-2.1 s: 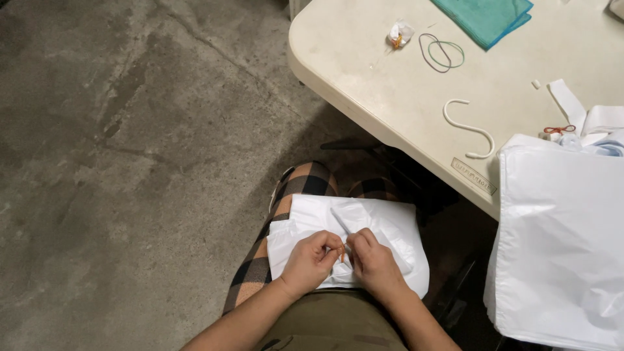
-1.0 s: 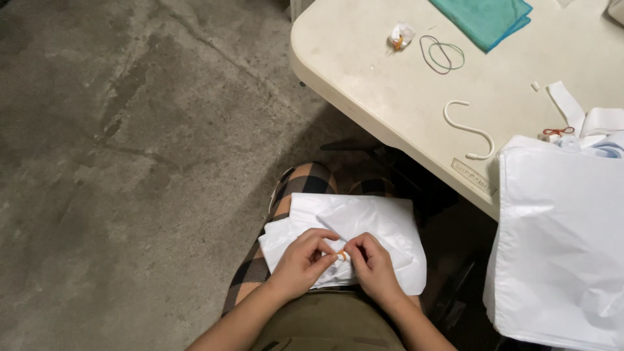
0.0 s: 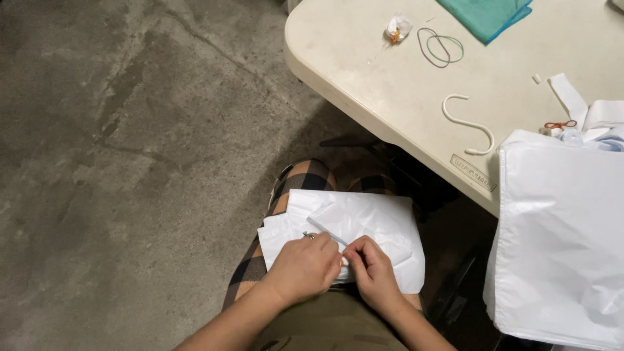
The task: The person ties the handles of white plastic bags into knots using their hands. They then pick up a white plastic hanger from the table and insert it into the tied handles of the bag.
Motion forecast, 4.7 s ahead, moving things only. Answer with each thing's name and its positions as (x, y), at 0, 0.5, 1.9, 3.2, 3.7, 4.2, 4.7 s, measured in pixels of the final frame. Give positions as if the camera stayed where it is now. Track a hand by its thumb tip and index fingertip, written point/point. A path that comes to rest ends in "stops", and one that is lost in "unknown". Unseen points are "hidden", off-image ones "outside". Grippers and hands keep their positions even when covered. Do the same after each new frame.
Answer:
left hand: (336, 259)/(328, 257) (341, 256)/(340, 265) (343, 272)/(341, 269) (340, 263)/(330, 258) (336, 264)/(331, 259) (331, 253)/(332, 256) (337, 254)/(337, 255)
right hand: (352, 251)/(349, 257) (350, 251)/(350, 258) (347, 263)/(338, 254) (348, 267)/(345, 268) (333, 267)/(340, 248) (332, 269)/(338, 249) (345, 254)/(339, 247)

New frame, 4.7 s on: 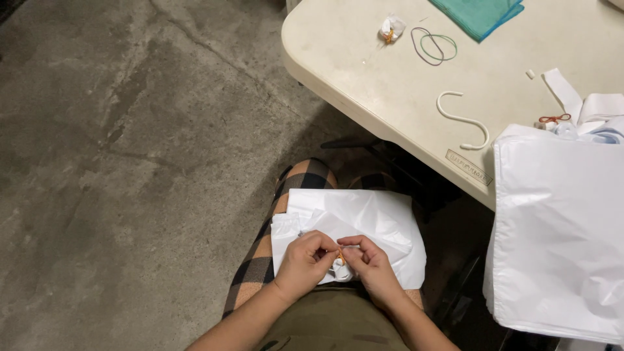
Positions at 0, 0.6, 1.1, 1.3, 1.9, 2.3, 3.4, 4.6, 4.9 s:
left hand: (336, 251)/(336, 252) (336, 255)/(340, 242) (341, 259)/(339, 258) (343, 260)/(344, 254) (333, 251)/(328, 256) (343, 262)/(342, 270) (333, 263)/(336, 261) (334, 265)/(336, 262) (330, 261)/(333, 259)
right hand: (344, 251)/(339, 245) (345, 261)/(349, 242) (348, 255)/(348, 245) (347, 259)/(347, 244) (355, 247)/(354, 255) (345, 253)/(347, 261) (335, 258)/(328, 257) (334, 258)/(336, 264) (340, 249)/(343, 258)

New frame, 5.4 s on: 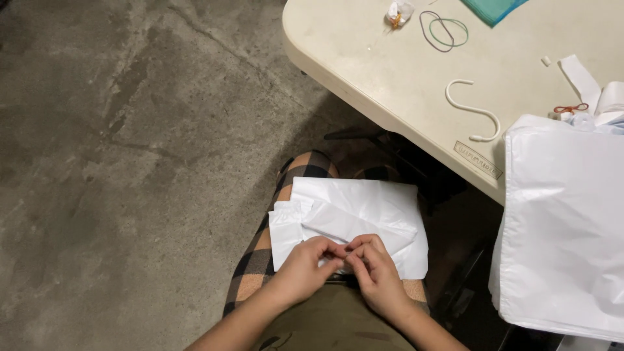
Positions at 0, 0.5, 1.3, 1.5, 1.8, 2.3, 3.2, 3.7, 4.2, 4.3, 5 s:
left hand: (344, 261)/(344, 256) (340, 259)/(344, 256) (339, 269)/(338, 266) (339, 263)/(338, 258) (339, 251)/(334, 247) (337, 256)/(334, 250) (331, 243)/(333, 245) stops
right hand: (351, 255)/(351, 265) (345, 255)/(347, 260) (342, 258)/(338, 256) (343, 252)/(342, 253) (349, 248)/(349, 252) (342, 257)/(346, 246) (336, 261)/(340, 249) (349, 243)/(342, 231) (346, 240)/(345, 245) stops

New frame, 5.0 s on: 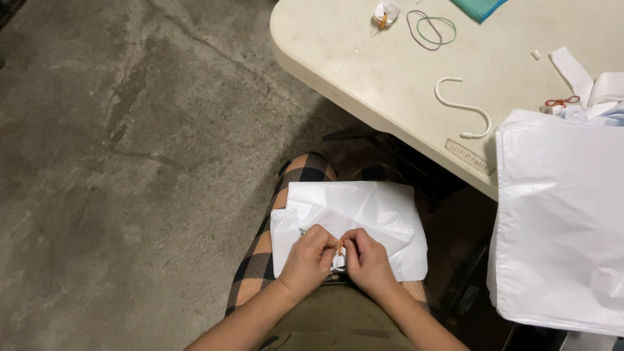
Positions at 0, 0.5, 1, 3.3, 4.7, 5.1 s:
white plastic bag bundle with orange tie: (351, 220) (352, 221) (353, 223) hidden outside (616, 243)
stack of white plastic bags: (560, 219) (560, 219) (560, 219) (593, 233) hidden hidden
right hand: (347, 243)/(344, 243) (360, 249)/(356, 246) (346, 270)/(348, 259) outside unknown

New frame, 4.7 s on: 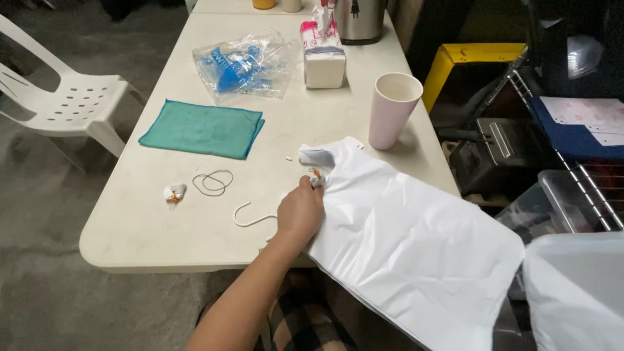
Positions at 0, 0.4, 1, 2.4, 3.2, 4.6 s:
white plastic bag bundle with orange tie: (414, 249) (402, 245) (362, 230) stops
stack of white plastic bags: hidden hidden (414, 326) outside outside outside
white plastic S-hook: (259, 219) (259, 219) (259, 219) (259, 219) (246, 213) outside
left hand: (321, 186)/(313, 192) (308, 185)/(302, 179) (332, 247)/(338, 226) outside outside outside

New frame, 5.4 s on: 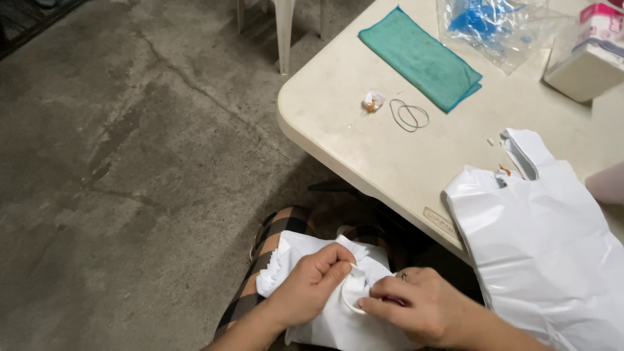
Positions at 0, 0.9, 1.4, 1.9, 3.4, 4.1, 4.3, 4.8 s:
stack of white plastic bags: (336, 297) (335, 277) (325, 261) (328, 259) (334, 255) (333, 263) (336, 260) (337, 255)
white plastic S-hook: (361, 310) (377, 263) (395, 260) (391, 251) (423, 267) (426, 262) (423, 260) (411, 256)
left hand: (349, 265)/(350, 270) (345, 281)/(352, 277) (363, 289)/(375, 283) (362, 283)/(361, 271) (377, 286)/(372, 288) (390, 307)/(386, 309) (385, 301)/(384, 298) (367, 270)/(369, 260)
right hand: (386, 308)/(361, 299) (386, 262)/(386, 247) (398, 253)/(386, 244) (389, 239)/(396, 234) (425, 261)/(435, 268) (427, 256)/(440, 269) (421, 258)/(434, 264) (409, 248)/(418, 249)

